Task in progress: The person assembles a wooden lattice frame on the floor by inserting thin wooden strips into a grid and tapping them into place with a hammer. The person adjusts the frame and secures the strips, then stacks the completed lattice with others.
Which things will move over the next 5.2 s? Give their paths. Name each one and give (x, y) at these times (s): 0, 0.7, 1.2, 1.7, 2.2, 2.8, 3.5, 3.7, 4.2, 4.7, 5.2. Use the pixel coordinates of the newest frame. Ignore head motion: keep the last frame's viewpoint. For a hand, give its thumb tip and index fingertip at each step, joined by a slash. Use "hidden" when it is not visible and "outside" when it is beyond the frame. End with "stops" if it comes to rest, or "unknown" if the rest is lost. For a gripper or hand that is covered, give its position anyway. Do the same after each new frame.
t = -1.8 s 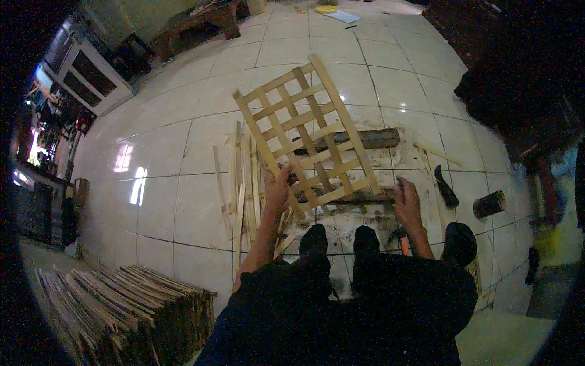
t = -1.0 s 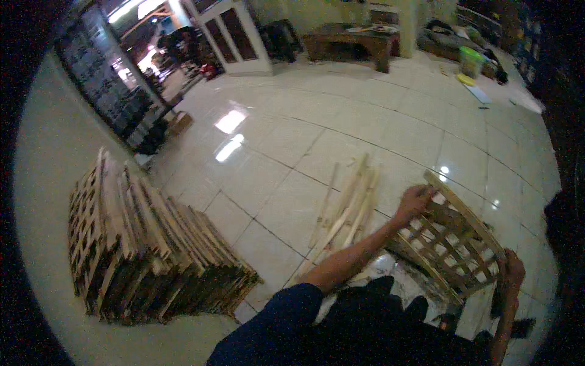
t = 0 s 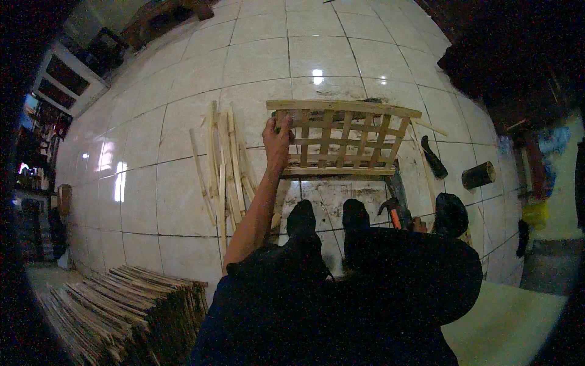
woven bamboo lattice panel: (340, 139) (336, 132) (341, 132) (340, 131) (333, 120) (331, 118) (306, 136) (311, 135) (275, 123) (204, 73) (135, 123)
machete: (400, 199) (391, 161) (339, 155) (337, 159) (369, 179) (389, 212) (385, 200) stops
left hand: (287, 117)/(288, 122) (290, 119)/(289, 119) (293, 121)/(292, 124) (291, 122)/(281, 121) (283, 110)/(284, 116) (284, 106)/(283, 114) (243, 107)/(236, 113) (235, 146)/(220, 148) (258, 150)/(257, 149) (213, 136)/(216, 134) (165, 161)/(155, 148)
right hand: (407, 219)/(417, 211) (378, 201)/(391, 184) (356, 193)/(356, 174) (352, 194)/(352, 178) (375, 212)/(377, 195) (391, 237)/(402, 227) (364, 119)/(377, 118) (370, 123)/(380, 129) (342, 126)/(346, 124) (278, 83)/(275, 71) (244, 98)/(236, 65)

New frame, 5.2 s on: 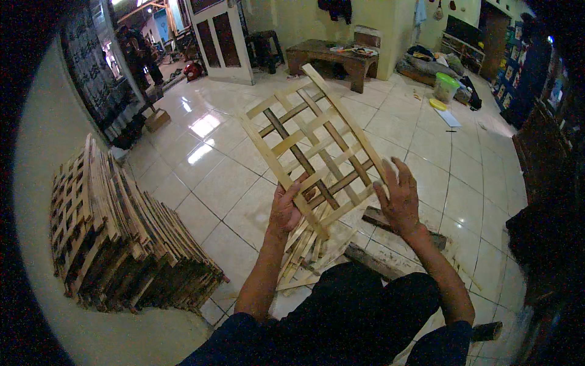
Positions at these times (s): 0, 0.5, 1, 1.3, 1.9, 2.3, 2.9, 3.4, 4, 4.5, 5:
woven bamboo lattice panel: (313, 151) (326, 148) (222, 55) (86, 104) (77, 211) (74, 205) (67, 202) stops
left hand: (298, 184)/(295, 170) (298, 186)/(289, 174) (218, 83)/(206, 71) (50, 131)/(52, 122) (107, 163)/(97, 150) (96, 187)/(93, 173) (235, 187)/(236, 169) (359, 277)/(373, 264) (396, 237)/(403, 226) (407, 254)/(415, 243) (417, 252)/(420, 242)
right hand: (376, 187)/(384, 164) (388, 180)/(390, 177) (331, 186)/(327, 156) (335, 204)/(333, 177) (330, 219)/(326, 196) (334, 218)/(331, 197) (405, 211)/(406, 200) (377, 313)/(378, 311) (387, 286)/(392, 270) (405, 298)/(402, 284) (404, 295)/(401, 281)

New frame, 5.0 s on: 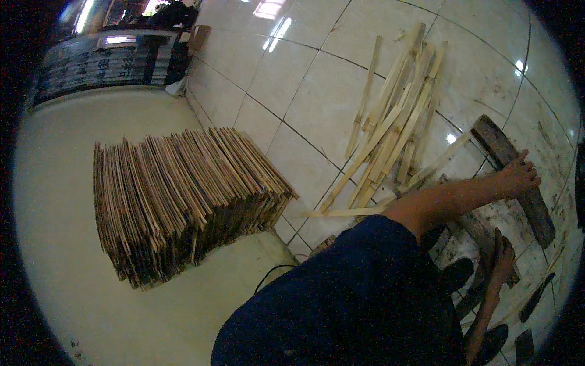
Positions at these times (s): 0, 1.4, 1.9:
left hand: (532, 195)/(540, 184) (493, 246)/(497, 233) (489, 243)/(492, 233)

